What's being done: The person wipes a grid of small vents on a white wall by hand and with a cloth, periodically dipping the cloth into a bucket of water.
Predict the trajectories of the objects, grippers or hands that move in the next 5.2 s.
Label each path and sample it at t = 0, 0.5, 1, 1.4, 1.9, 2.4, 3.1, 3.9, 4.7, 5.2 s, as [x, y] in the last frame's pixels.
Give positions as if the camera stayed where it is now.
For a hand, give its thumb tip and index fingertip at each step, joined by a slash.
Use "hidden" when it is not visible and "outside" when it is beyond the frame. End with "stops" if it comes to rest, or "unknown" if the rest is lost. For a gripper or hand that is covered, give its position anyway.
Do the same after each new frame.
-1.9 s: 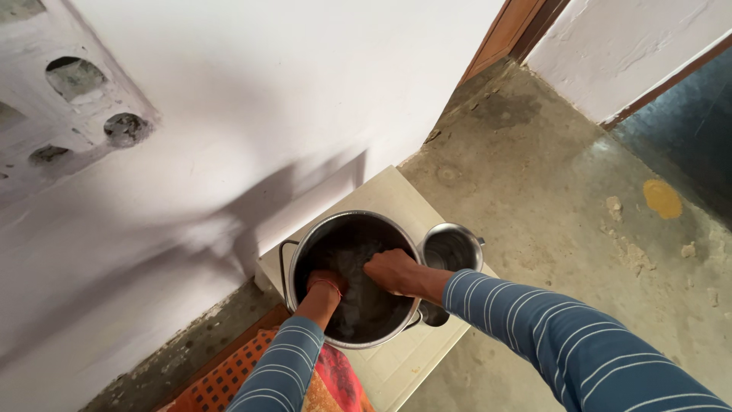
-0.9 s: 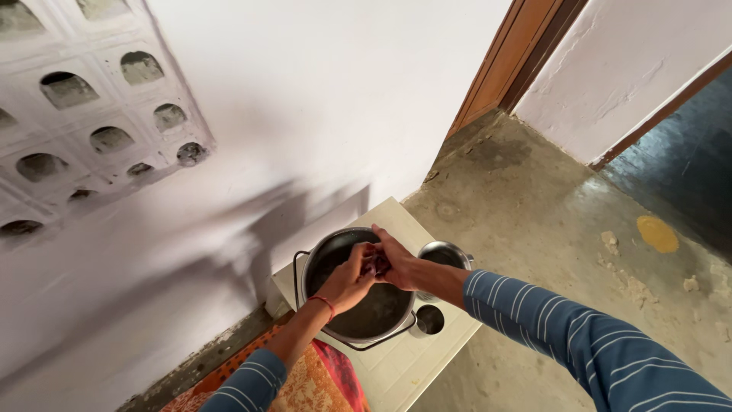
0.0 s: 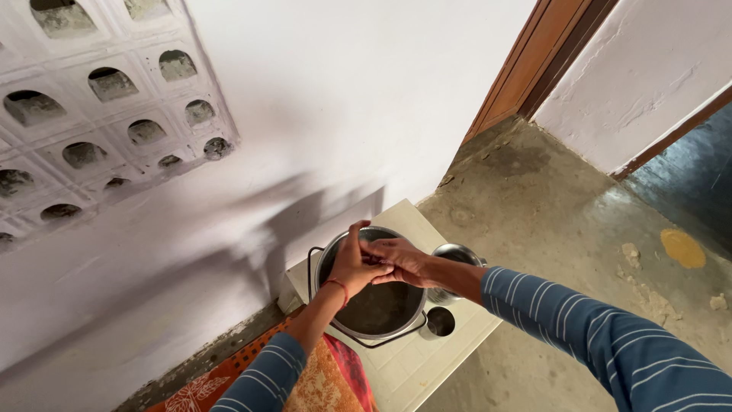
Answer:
maroon cloth: [374, 261] [357, 256] [351, 256] [348, 257] [347, 259] [344, 262] [358, 269] [205, 213] outside outside
left hand: [389, 270]/[370, 224] [365, 260]/[369, 251] [359, 259]/[364, 254] [357, 255]/[361, 256] [354, 262]/[355, 258] [354, 266]/[352, 259] [364, 279]/[352, 249] [198, 189]/[182, 208] outside outside
right hand: [364, 245]/[361, 257] [371, 259]/[388, 270] [374, 259]/[388, 272] [366, 276]/[375, 282] [361, 264]/[387, 280] [380, 278]/[373, 271] [365, 265]/[364, 273] [234, 190]/[237, 196] outside outside

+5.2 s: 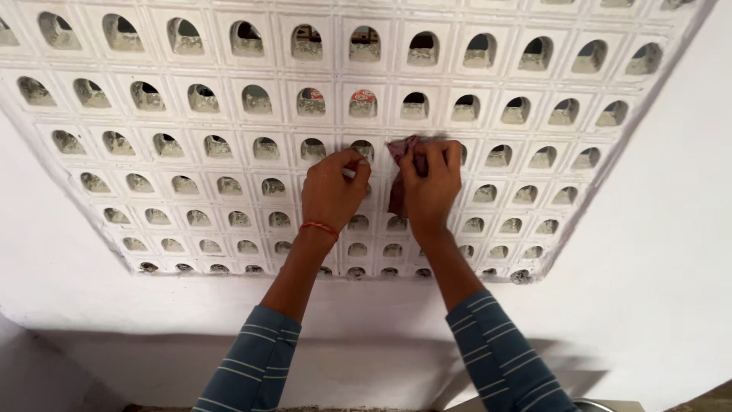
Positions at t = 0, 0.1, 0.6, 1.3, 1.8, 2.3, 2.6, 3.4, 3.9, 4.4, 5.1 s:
maroon cloth: [404, 169] [403, 162] [397, 168] [435, 170] [482, 173] [393, 185] [453, 179] [448, 192] [541, 169] [422, 192] [404, 196]
left hand: [364, 162]/[364, 165] [364, 160]/[364, 163] [366, 162]/[363, 165] [374, 171]/[375, 172] [368, 174]/[369, 177] [378, 163]/[373, 160] [371, 170]/[367, 159] [371, 176]/[359, 157] [377, 186]/[366, 158] [371, 184]/[367, 156] [376, 183]/[378, 171]
right hand: [407, 153]/[418, 150] [401, 150]/[413, 152] [394, 168]/[402, 161] [446, 153]/[449, 141] [502, 152]/[506, 140] [407, 165]/[409, 151] [463, 158]/[474, 140] [453, 163]/[458, 144] [551, 152]/[565, 141] [417, 177]/[421, 159] [400, 175]/[400, 157]

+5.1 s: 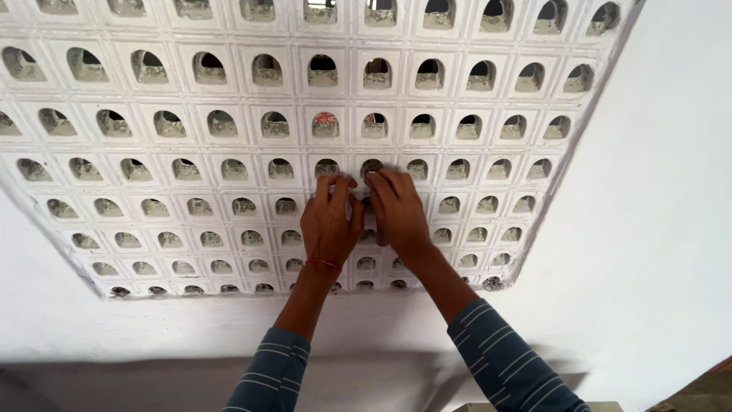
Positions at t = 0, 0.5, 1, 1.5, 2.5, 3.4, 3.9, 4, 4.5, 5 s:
maroon cloth: [377, 208] [357, 183] [367, 202] [380, 192] [357, 223] [382, 227] [374, 237] [372, 232] [354, 227] [358, 217]
left hand: [351, 197]/[352, 186] [349, 199]/[347, 190] [337, 201]/[345, 206] [340, 203]/[347, 208] [339, 195]/[344, 195] [334, 194]/[343, 199] [335, 196]/[341, 203] stops
right hand: [373, 188]/[372, 172] [355, 168]/[358, 156] [368, 174]/[371, 162] [384, 162]/[389, 151] [359, 194]/[360, 180] [381, 210]/[379, 196] [379, 214]/[380, 198] [377, 209]/[379, 195] [360, 195]/[361, 184] [354, 196]/[356, 182]

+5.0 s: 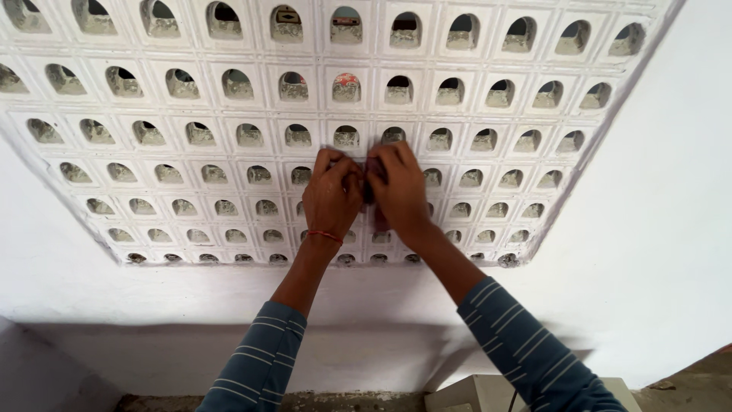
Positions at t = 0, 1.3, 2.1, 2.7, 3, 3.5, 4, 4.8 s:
maroon cloth: [374, 192] [408, 203] [432, 203] [433, 204] [478, 200] [413, 193] [382, 162] [393, 212]
left hand: [351, 174]/[355, 175] [348, 173]/[350, 145] [349, 172]/[338, 138] [362, 178]/[362, 166] [367, 182]/[369, 176] [424, 212]/[426, 163] [382, 168]/[377, 148] [396, 190]/[402, 180]
right hand: [370, 170]/[373, 155] [408, 176]/[415, 159] [435, 179]/[442, 164] [440, 168]/[451, 160] [477, 171]/[486, 161] [421, 180]/[425, 178] [446, 185]/[450, 163] [442, 202]/[465, 147]

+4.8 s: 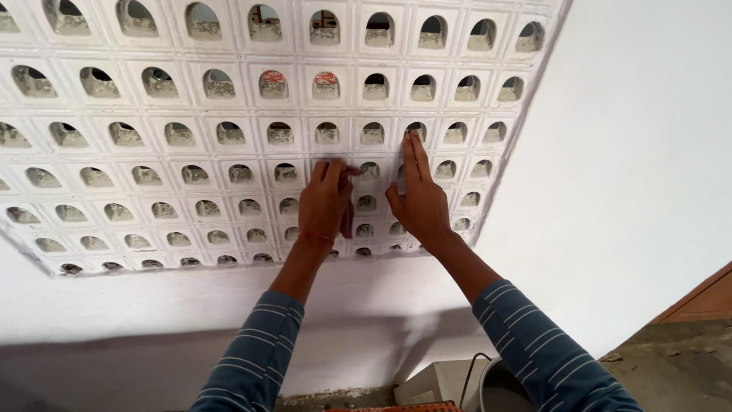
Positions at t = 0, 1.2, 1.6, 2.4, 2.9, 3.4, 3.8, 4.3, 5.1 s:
maroon cloth: [347, 200] [348, 197] [334, 186] [329, 181] [332, 181] [344, 210] [355, 166] [345, 200] [340, 217]
left hand: [349, 179]/[353, 170] [343, 200]/[352, 183] [333, 191]/[338, 176] [325, 181]/[328, 162] [330, 194]/[339, 171] [339, 198]/[345, 187] [350, 175]/[357, 152] [345, 208]/[348, 185] [333, 214]/[338, 207]
right hand: [393, 189]/[410, 137] [371, 227]/[375, 218] [356, 221]/[361, 215] [371, 207]/[376, 203] [358, 203]/[362, 191] [356, 205]/[359, 190] [355, 181]/[369, 147] [363, 194]/[367, 172] [360, 210]/[363, 181]

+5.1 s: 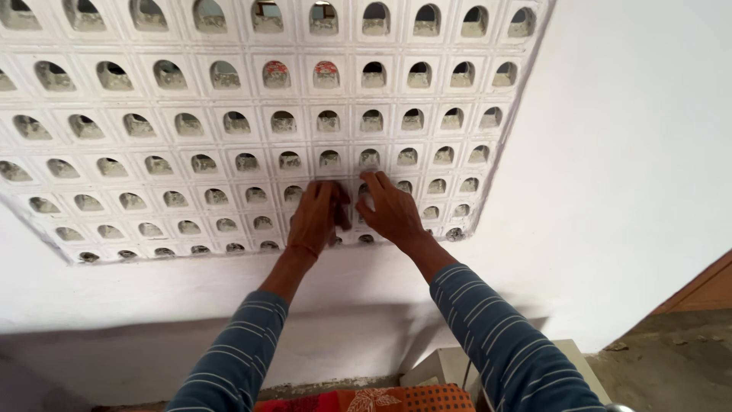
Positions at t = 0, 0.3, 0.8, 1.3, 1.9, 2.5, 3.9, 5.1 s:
maroon cloth: [340, 208] [346, 192] [344, 191] [350, 165] [362, 186] [427, 153] [416, 93] [368, 18]
left hand: [333, 205]/[338, 199] [349, 184]/[344, 171] [314, 168]/[318, 162] [312, 169]/[318, 166] [318, 166]/[323, 165] [335, 172]/[333, 167] [335, 114]/[327, 98] outside
right hand: [359, 201]/[361, 173] [349, 199]/[343, 165] [347, 186]/[352, 177] [353, 161]/[354, 141] [368, 182]/[368, 166] [440, 145]/[453, 128] [440, 57]/[443, 32] outside

